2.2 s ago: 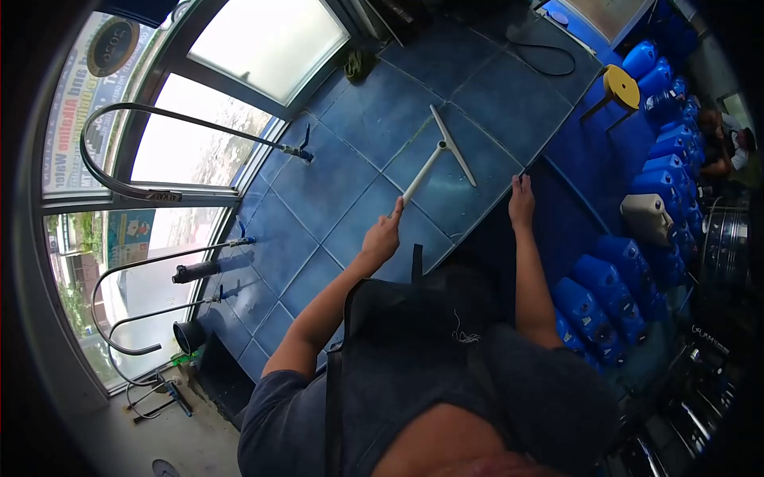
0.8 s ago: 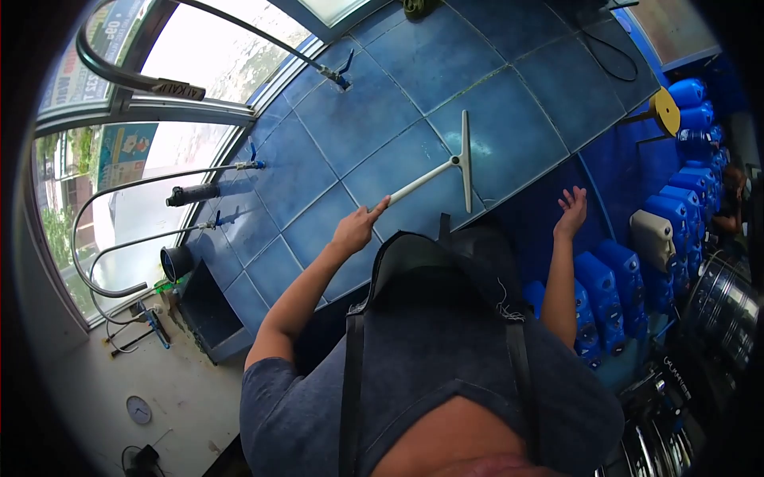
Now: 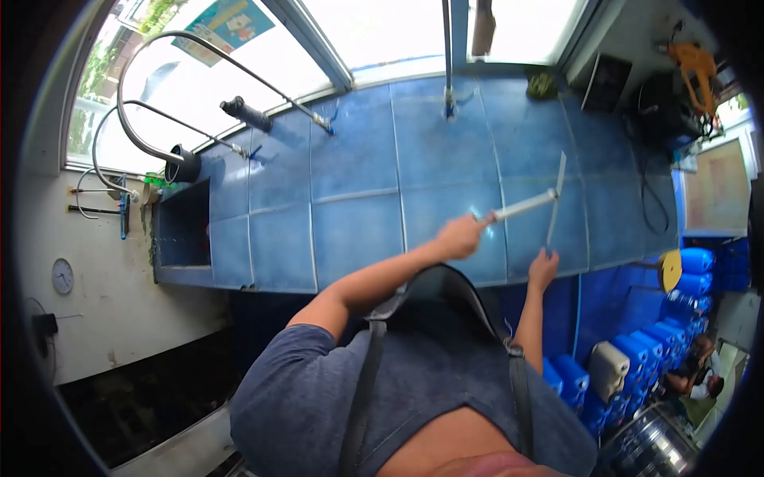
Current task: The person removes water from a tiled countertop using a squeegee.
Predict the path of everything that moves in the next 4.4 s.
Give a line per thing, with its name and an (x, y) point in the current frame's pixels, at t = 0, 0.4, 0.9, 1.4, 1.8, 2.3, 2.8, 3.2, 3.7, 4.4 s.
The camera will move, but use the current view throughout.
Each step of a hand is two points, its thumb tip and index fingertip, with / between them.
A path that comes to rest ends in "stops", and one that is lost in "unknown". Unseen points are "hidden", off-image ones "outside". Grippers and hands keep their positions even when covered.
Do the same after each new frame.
white squeegee: (541, 198) (589, 209) (443, 186) (320, 192) (498, 165) (521, 138) (409, 141) (397, 87) (397, 145) (379, 159)
left hand: (474, 233)/(494, 215) (549, 219)/(560, 208) (377, 233)/(393, 212) (273, 252)/(280, 231) (447, 260)/(448, 232) (411, 261)/(407, 237) (379, 283)/(356, 241) stops
right hand: (543, 249)/(553, 252) (539, 284)/(547, 289) (502, 253)/(523, 254) (440, 238)/(461, 223) (459, 222)/(468, 220) (511, 180)/(523, 164) (442, 194)/(440, 170) (422, 123)/(423, 108) (433, 187)/(429, 166) (422, 192)/(414, 174)

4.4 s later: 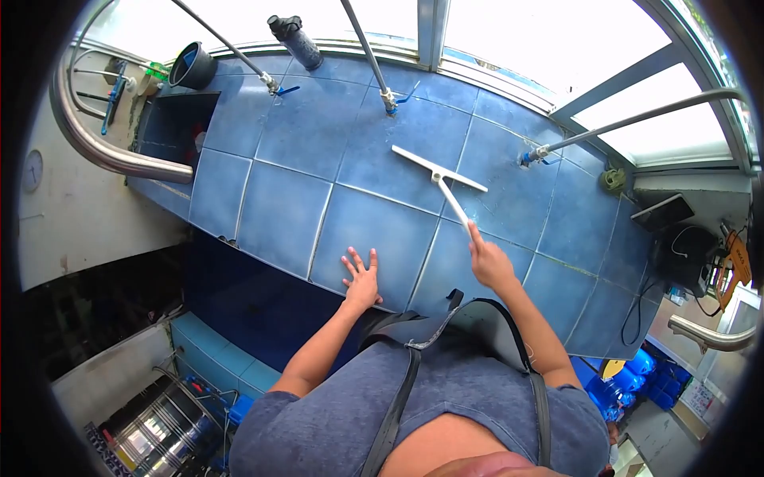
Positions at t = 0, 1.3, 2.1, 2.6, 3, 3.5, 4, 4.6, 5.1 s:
white squeegee: (442, 184) (536, 204) (518, 218) (476, 211) (343, 161) (361, 145) (293, 139) (371, 207) (377, 209)
left hand: (380, 300)/(372, 250) (382, 301)/(374, 251) (481, 285)/(475, 288) (418, 250)/(415, 246) (288, 209)/(284, 204) (323, 207)/(322, 204) (259, 194)/(257, 194) (370, 279)/(353, 284) (376, 299)/(352, 278)
right hand: (472, 247)/(473, 222) (523, 264)/(535, 245) (488, 274)/(504, 261) (490, 279)/(492, 275) (487, 288)/(489, 286) (470, 276)/(475, 270) (413, 267)/(429, 232) (413, 275)/(430, 231) (414, 277)/(431, 231)

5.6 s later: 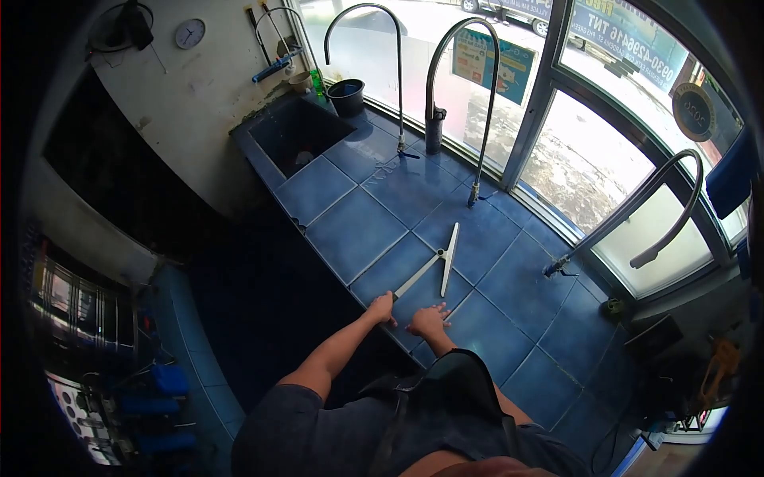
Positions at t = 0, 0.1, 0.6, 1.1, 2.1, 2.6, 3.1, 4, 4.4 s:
white squeegee: (436, 259) (435, 259) (431, 261) (408, 267) (401, 215) (346, 164) (247, 145) (275, 155) (283, 160)
left hand: (396, 325)/(388, 299) (395, 324)/(388, 299) (397, 322)/(387, 300) (362, 297)/(363, 296) (350, 221)/(363, 216) (303, 181)/(313, 175) (229, 184)/(232, 180) (249, 192)/(253, 189) (249, 192)/(254, 188)
right hand: (407, 326)/(432, 307) (396, 337)/(421, 316) (390, 341)/(415, 315) (390, 341)/(426, 314) (389, 339)/(430, 312) (389, 318)/(416, 308) (295, 227)/(321, 209) (295, 233)/(324, 207) (297, 234)/(327, 210)

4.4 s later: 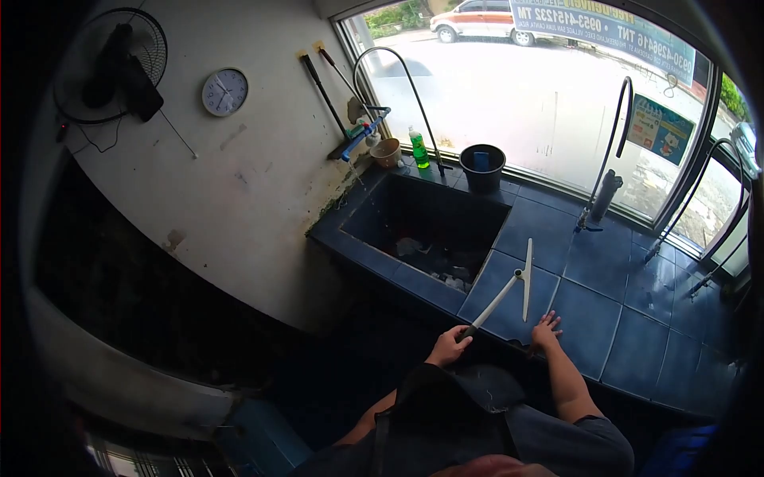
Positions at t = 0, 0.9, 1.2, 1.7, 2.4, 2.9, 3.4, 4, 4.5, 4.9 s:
white squeegee: (513, 280) (512, 270) (516, 278) (517, 275) (533, 252) (544, 223) (517, 219) (534, 207) (446, 251) (488, 207)
left hand: (471, 337)/(470, 328) (474, 307)/(470, 308) (471, 323)/(469, 315) (471, 307)/(471, 304) (480, 279)/(491, 270) (451, 260)/(452, 259) (427, 252)/(425, 251) (424, 248)/(421, 244) (420, 248)/(418, 246) (417, 248)/(415, 246)
right hand: (527, 357)/(548, 317) (526, 357)/(549, 316) (528, 353)/(548, 316) (534, 332)/(547, 316) (489, 264)/(496, 277) (523, 253)/(537, 248) (502, 254)/(514, 242) (520, 239)/(533, 230) (457, 282)/(463, 266) (483, 247)/(491, 232)

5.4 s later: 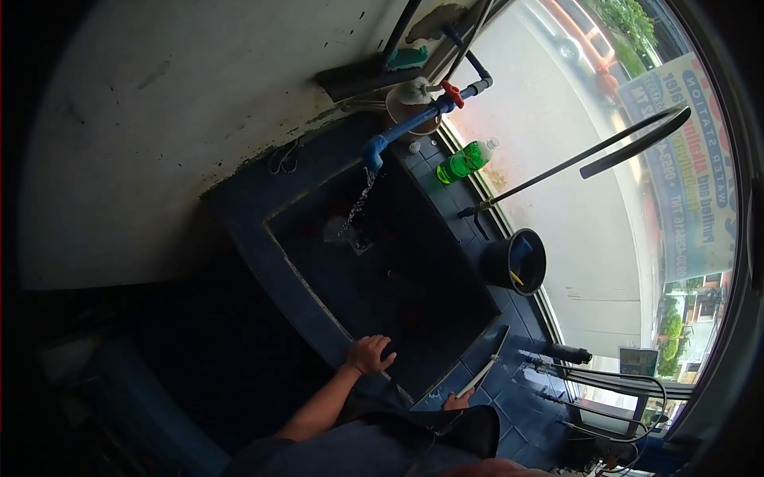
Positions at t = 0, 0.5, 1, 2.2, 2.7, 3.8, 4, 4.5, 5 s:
white squeegee: (489, 364) (436, 343) (421, 337) (437, 344) (506, 414) (497, 408) stops
left hand: (395, 353)/(389, 341) (395, 354)/(389, 342) (397, 354)/(390, 344) (399, 364)/(388, 354) (400, 360)/(391, 350) (406, 351)/(393, 350) (406, 354)/(393, 353) (390, 339)/(378, 339) (383, 333)/(369, 332)
right hand: (451, 396)/(476, 388) (422, 394)/(441, 378) (412, 387)/(425, 373) (420, 395)/(431, 384) (465, 427)/(472, 428) stops

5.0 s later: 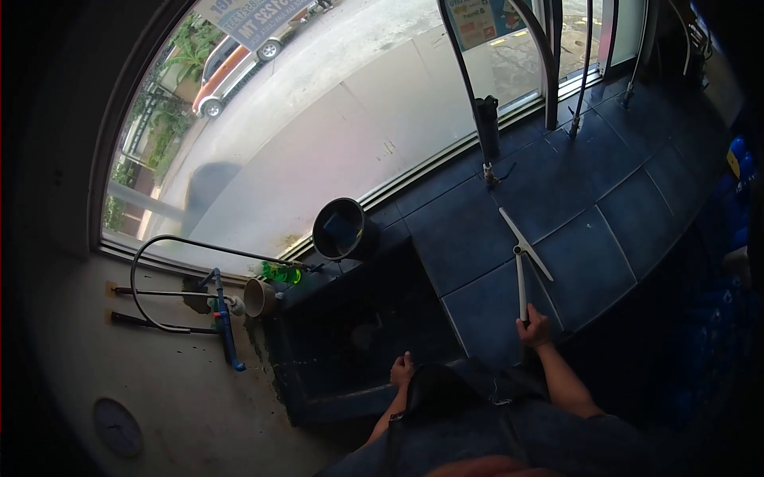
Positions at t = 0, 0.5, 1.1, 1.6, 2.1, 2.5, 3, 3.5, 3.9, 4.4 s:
white squeegee: (519, 259) (520, 261) (523, 266) (606, 308) (425, 346) (464, 344) (557, 363) (591, 380) (714, 331) (594, 276)
left hand: (404, 352)/(408, 359) (405, 353)/(407, 361) (407, 361)/(407, 362) (421, 367)/(418, 365) (424, 360)/(422, 361) (440, 367)/(425, 358) (481, 391)/(455, 358) stops
right hand: (519, 320)/(528, 303) (518, 321)/(526, 305) (516, 321)/(523, 313) (568, 341)/(590, 338) (460, 380)/(467, 358) (493, 392)/(500, 372) (542, 417)/(555, 406) (565, 430)/(580, 420) (659, 389)/(679, 381) (577, 339)/(591, 322)

